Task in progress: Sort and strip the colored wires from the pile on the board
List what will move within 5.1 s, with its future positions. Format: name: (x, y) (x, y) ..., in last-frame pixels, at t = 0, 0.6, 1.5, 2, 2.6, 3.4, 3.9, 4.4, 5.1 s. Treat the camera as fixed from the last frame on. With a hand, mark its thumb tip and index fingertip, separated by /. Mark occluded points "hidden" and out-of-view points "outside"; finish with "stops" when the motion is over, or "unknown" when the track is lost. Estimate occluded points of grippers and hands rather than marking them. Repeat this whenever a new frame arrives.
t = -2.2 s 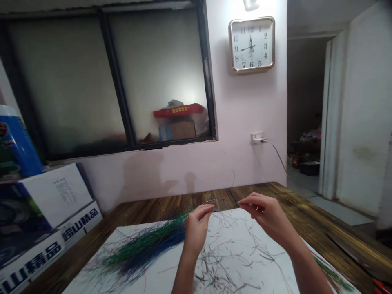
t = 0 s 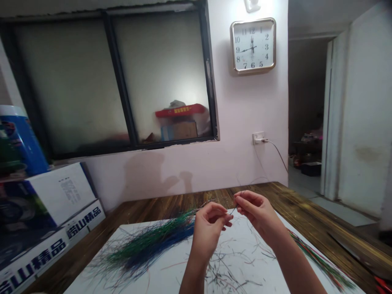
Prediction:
small bunch of thin blue wires: (233, 210) (238, 208) (246, 211) (267, 198) (260, 204) (240, 213) (221, 218) (195, 213) (197, 212)
left hand: (233, 216)/(226, 214) (234, 220)/(228, 215) (233, 237)/(235, 237) (191, 233)/(188, 230) (187, 236)/(185, 230) (178, 215)/(182, 215) (179, 214)/(182, 212) (178, 208)/(181, 207) (193, 209)/(194, 208)
right hand: (237, 199)/(234, 198) (245, 195)/(248, 195) (255, 190)/(258, 191) (273, 189)/(278, 188) (265, 191)/(269, 189) (240, 199)/(240, 198) (219, 210)/(217, 213) (212, 214)/(211, 220) (206, 219)/(205, 224)

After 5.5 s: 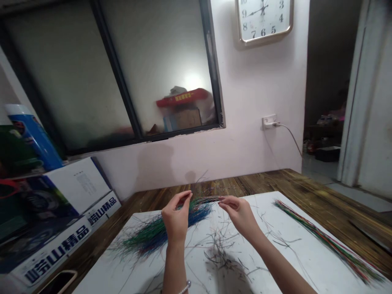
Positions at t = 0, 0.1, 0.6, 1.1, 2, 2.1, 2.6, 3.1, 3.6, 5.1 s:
small bunch of thin blue wires: (189, 198) (185, 196) (181, 197) (186, 195) (191, 194) (194, 195) (207, 206) (206, 205) (227, 200) (242, 198)
left hand: (191, 196)/(191, 193) (187, 194)/(186, 191) (184, 194)/(180, 192) (190, 192)/(182, 189) (190, 190)/(186, 188) (193, 191)/(190, 187) (204, 194)/(204, 189) (204, 190)/(200, 186) (229, 197)/(226, 190) (243, 201)/(243, 205)
right hand: (220, 204)/(219, 208) (221, 206)/(219, 211) (211, 213)/(210, 218) (205, 219)/(201, 219) (204, 219)/(202, 222) (204, 219)/(203, 222) (205, 220)/(205, 225) (211, 217)/(214, 221) (238, 193)/(235, 191) (243, 192)/(241, 188)

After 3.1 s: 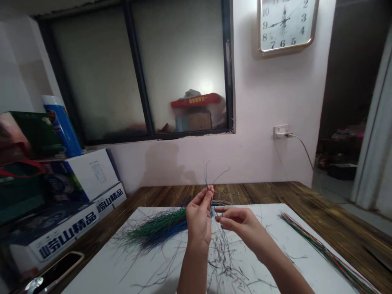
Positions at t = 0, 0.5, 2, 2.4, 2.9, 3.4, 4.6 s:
small bunch of thin blue wires: (213, 206) (236, 203) (252, 203) (250, 205) (249, 214) (250, 216) (254, 215)
left hand: (211, 192)/(208, 187) (239, 200)/(235, 193) (252, 206)/(251, 210) (255, 208)/(250, 213) (255, 211)/(258, 214) (258, 216)/(263, 225) (260, 217)/(265, 218)
right hand: (219, 218)/(221, 223) (247, 198)/(244, 196) (253, 197)/(251, 194) (250, 199)/(251, 197) (249, 203)/(250, 200) (270, 200)/(272, 172) (289, 197)/(281, 174)

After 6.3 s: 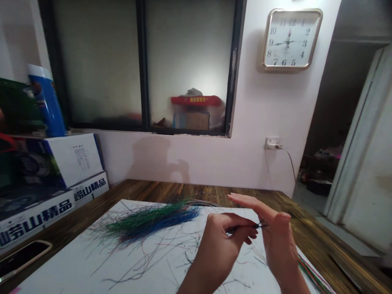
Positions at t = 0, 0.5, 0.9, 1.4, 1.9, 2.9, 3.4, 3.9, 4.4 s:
small bunch of thin blue wires: (239, 228) (243, 225) (249, 235) (243, 228) (251, 232) (241, 214) (240, 213) (236, 212) (236, 210)
left hand: (251, 230)/(264, 232) (251, 227)/(260, 233) (260, 239)/(271, 248) (252, 226)/(252, 239) (260, 233)/(255, 246) (246, 216)/(245, 232) (245, 214)/(243, 227) (242, 212)/(237, 227) (240, 210)/(233, 226)
right hand: (286, 215)/(237, 202) (293, 208)/(238, 199) (295, 213)/(238, 209) (264, 216)/(246, 207) (258, 236)/(258, 235) (249, 209)/(247, 217) (260, 202)/(246, 202) (263, 213)/(240, 201) (256, 211)/(238, 197)

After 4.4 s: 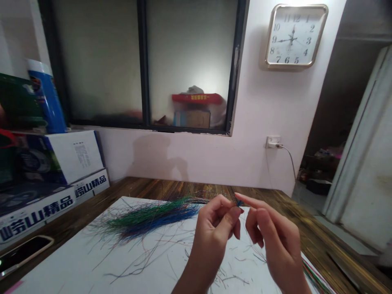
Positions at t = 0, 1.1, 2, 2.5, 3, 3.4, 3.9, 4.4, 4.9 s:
small bunch of thin blue wires: (237, 207) (252, 218) (254, 217) (254, 221) (257, 237) (224, 210) (211, 211) (202, 209) (208, 200)
left hand: (241, 207)/(233, 223) (255, 221)/(252, 232) (250, 222)/(261, 222) (250, 225)/(263, 235) (263, 253)/(272, 264) (233, 205)/(233, 215) (215, 191)/(214, 197) (195, 188)/(195, 186) (206, 187)/(206, 186)
right hand: (257, 208)/(239, 194) (262, 210)/(261, 213) (264, 207)/(266, 214) (266, 207)/(267, 217) (271, 203)/(274, 217) (245, 200)/(236, 202) (211, 219)/(207, 225) (207, 220)/(198, 221) (219, 211)/(213, 224)

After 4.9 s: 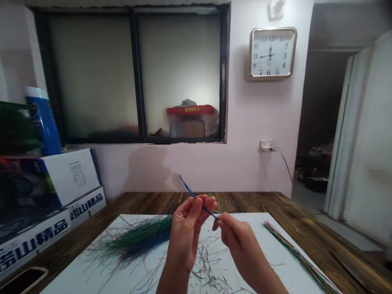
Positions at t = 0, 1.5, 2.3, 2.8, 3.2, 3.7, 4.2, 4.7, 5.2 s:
small bunch of thin blue wires: (208, 212) (199, 216) (211, 206) (205, 204) (198, 202) (195, 199) (194, 201) (196, 200) (191, 200)
left hand: (205, 199)/(205, 197) (196, 198)/(192, 196) (226, 212)/(229, 213) (215, 201)/(216, 208) (213, 200)/(214, 205) (215, 202)/(214, 206) (211, 200)/(211, 205) (213, 202)/(213, 206) (206, 198)/(204, 201)
right hand: (220, 221)/(215, 235) (221, 233)/(212, 247) (224, 220)/(224, 237) (224, 218)/(215, 226) (220, 219)/(216, 220) (225, 219)/(218, 226) (221, 225)/(215, 241) (220, 223)/(214, 235) (223, 223)/(217, 226)

